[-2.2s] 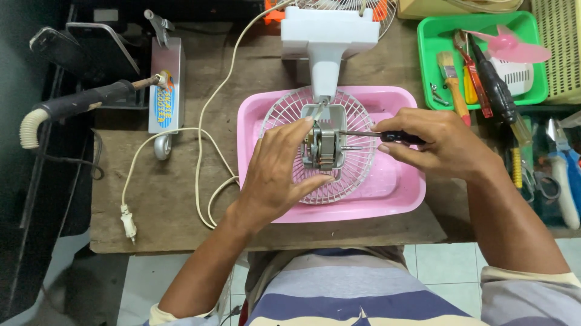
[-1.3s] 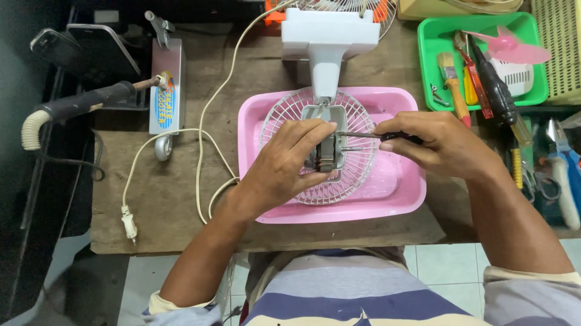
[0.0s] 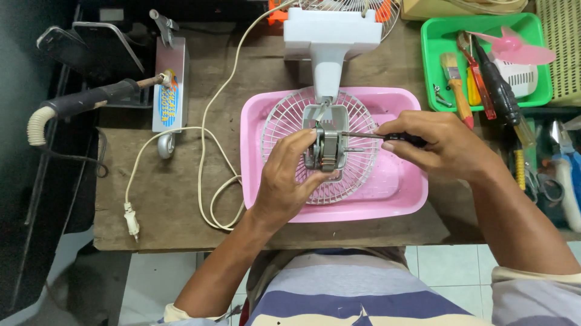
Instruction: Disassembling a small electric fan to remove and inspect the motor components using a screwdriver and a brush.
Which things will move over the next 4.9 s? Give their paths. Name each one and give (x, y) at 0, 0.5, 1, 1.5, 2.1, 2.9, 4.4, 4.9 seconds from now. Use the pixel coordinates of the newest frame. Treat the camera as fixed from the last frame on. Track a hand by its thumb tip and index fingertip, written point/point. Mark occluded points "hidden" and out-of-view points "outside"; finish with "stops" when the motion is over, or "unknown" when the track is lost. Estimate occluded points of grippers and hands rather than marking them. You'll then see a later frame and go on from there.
black-handled screwdriver: (385, 137) (387, 140) (391, 174) (381, 175) (376, 166) (377, 169) (451, 155) (457, 157)
left hand: (335, 174)/(314, 133) (335, 176)/(314, 135) (321, 171)/(310, 139) (317, 172)/(312, 162) (317, 170)/(313, 163) (315, 170)/(313, 168) unknown
right hand: (387, 147)/(377, 135) (387, 149)/(377, 140) (403, 185)/(386, 169) (389, 184)/(373, 170) (384, 171)/(372, 165) (378, 178)/(365, 164) (450, 161)/(457, 149) (455, 157)/(463, 148)

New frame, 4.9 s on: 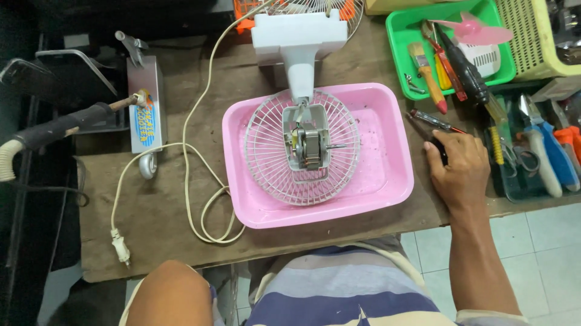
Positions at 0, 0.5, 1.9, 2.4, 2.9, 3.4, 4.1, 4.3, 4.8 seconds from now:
fan motor with yellow coil: (309, 148) (309, 148) (267, 107) (268, 109) (273, 108) stops
wooden paintbrush with red tip: (428, 77) (428, 77) (428, 77) (428, 77) (432, 73) (352, 162) (289, 161) (289, 160) (295, 155)
right hand: (431, 142)/(437, 132) (400, 109)/(401, 99) (354, 120)/(354, 116) (431, 93)/(445, 77) (450, 79)/(454, 70) (396, 160)/(394, 150) (301, 163)/(300, 153) (302, 161)/(301, 154) (307, 153)/(310, 149)

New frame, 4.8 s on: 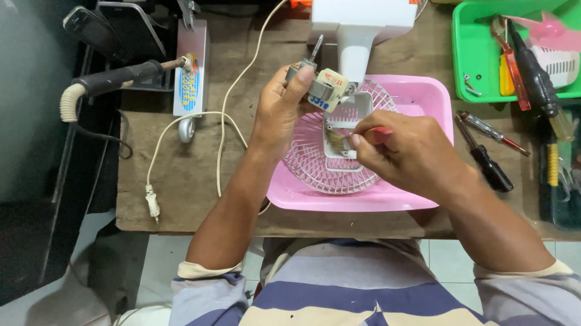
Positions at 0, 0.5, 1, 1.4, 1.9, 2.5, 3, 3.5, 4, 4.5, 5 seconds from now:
wooden paintbrush with red tip: (360, 137) (374, 126) (365, 122) (368, 110) (400, 111) (362, 141) (355, 137) (359, 144) (396, 132) (405, 131) (397, 131)
right hand: (354, 140)/(358, 136) (364, 128)/(373, 123) (353, 131)/(367, 122) (356, 117)/(375, 111) (393, 114)/(394, 118) (365, 149)/(358, 138) (355, 142)/(353, 138) (360, 155)/(355, 147) (391, 138)/(386, 125) (399, 127)/(396, 120) (394, 132)/(387, 132)

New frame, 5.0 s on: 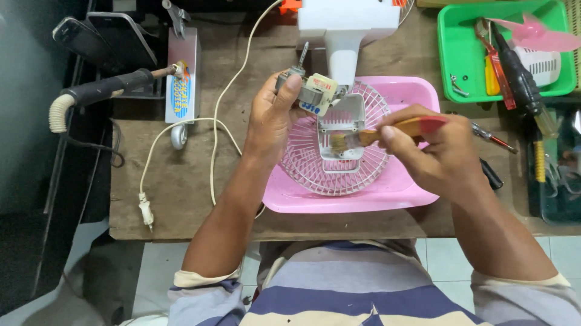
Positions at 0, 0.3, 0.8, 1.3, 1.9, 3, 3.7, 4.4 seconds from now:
wooden paintbrush with red tip: (386, 133) (366, 138) (381, 127) (467, 67) (435, 86) (435, 86) (433, 94) (458, 95)
left hand: (295, 79)/(302, 76) (294, 79)/(302, 77) (294, 79)/(302, 76) (295, 80)/(302, 75) (304, 88)/(301, 70) (308, 89)/(303, 66) (304, 77)/(304, 70) (293, 77)/(304, 73)
right hand: (383, 134)/(376, 135) (368, 135)/(362, 134) (377, 131)/(373, 125) (465, 78)/(462, 65) (483, 105)/(453, 75) (446, 112)/(462, 112) (434, 105)/(453, 117) (459, 92)/(460, 89)

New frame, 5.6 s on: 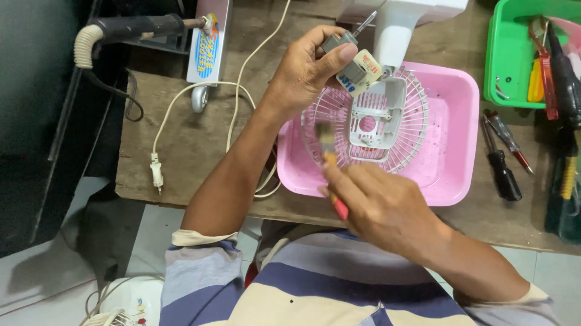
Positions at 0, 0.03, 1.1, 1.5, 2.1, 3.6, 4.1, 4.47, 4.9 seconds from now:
fan motor with yellow coil: (351, 66) (351, 65) (353, 66) (352, 66) (353, 64) (353, 64) (359, 69) (374, 93) (387, 113)
wooden paintbrush with red tip: (332, 170) (332, 179) (477, 139) (511, 131) (529, 133) (567, 162) (534, 122) (529, 118) (540, 115)
left hand: (352, 47)/(352, 38) (352, 48)/(352, 38) (353, 50)/(352, 37) (353, 51)/(349, 36) (353, 50)/(348, 37) (354, 52)/(349, 34) (360, 87)/(358, 34) (375, 137)/(384, 62) (386, 148)/(416, 70)
right hand: (329, 177)/(328, 157) (327, 185)/(327, 162) (497, 135)/(486, 131) (516, 124)/(506, 125) (535, 120)/(518, 124) (562, 167)/(565, 153) (526, 163)/(532, 126) (533, 175)/(532, 126) (505, 148)/(517, 122)

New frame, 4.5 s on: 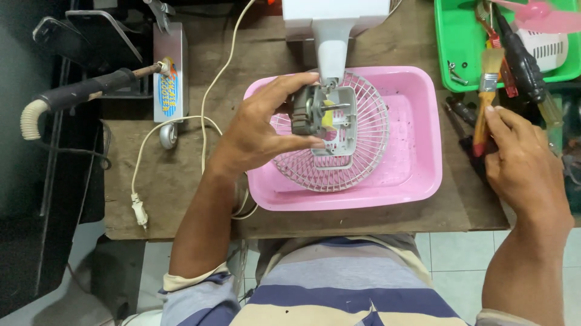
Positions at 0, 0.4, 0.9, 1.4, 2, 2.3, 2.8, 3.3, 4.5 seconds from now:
fan motor with yellow coil: (311, 110) (330, 125) (343, 133) (334, 131) (337, 128) (347, 122) (346, 125) (338, 124) (329, 112)
wooden paintbrush with red tip: (486, 101) (479, 102) (471, 103) stops
left hand: (322, 149)/(314, 80) (341, 156)/(342, 83) (352, 160)/(358, 86) (338, 165)/(322, 92) (324, 159)/(307, 102) (332, 153)/(311, 104) (322, 141)/(316, 112) (308, 131)/(316, 98) (322, 149)/(310, 86)
right hand: (501, 157)/(489, 109) (455, 138)/(458, 113) (354, 152)/(353, 104) (356, 158)/(352, 107) (347, 153)/(354, 102) (351, 145)/(371, 93) (340, 155)/(371, 108) (349, 151)/(350, 109) (338, 133)/(343, 108)

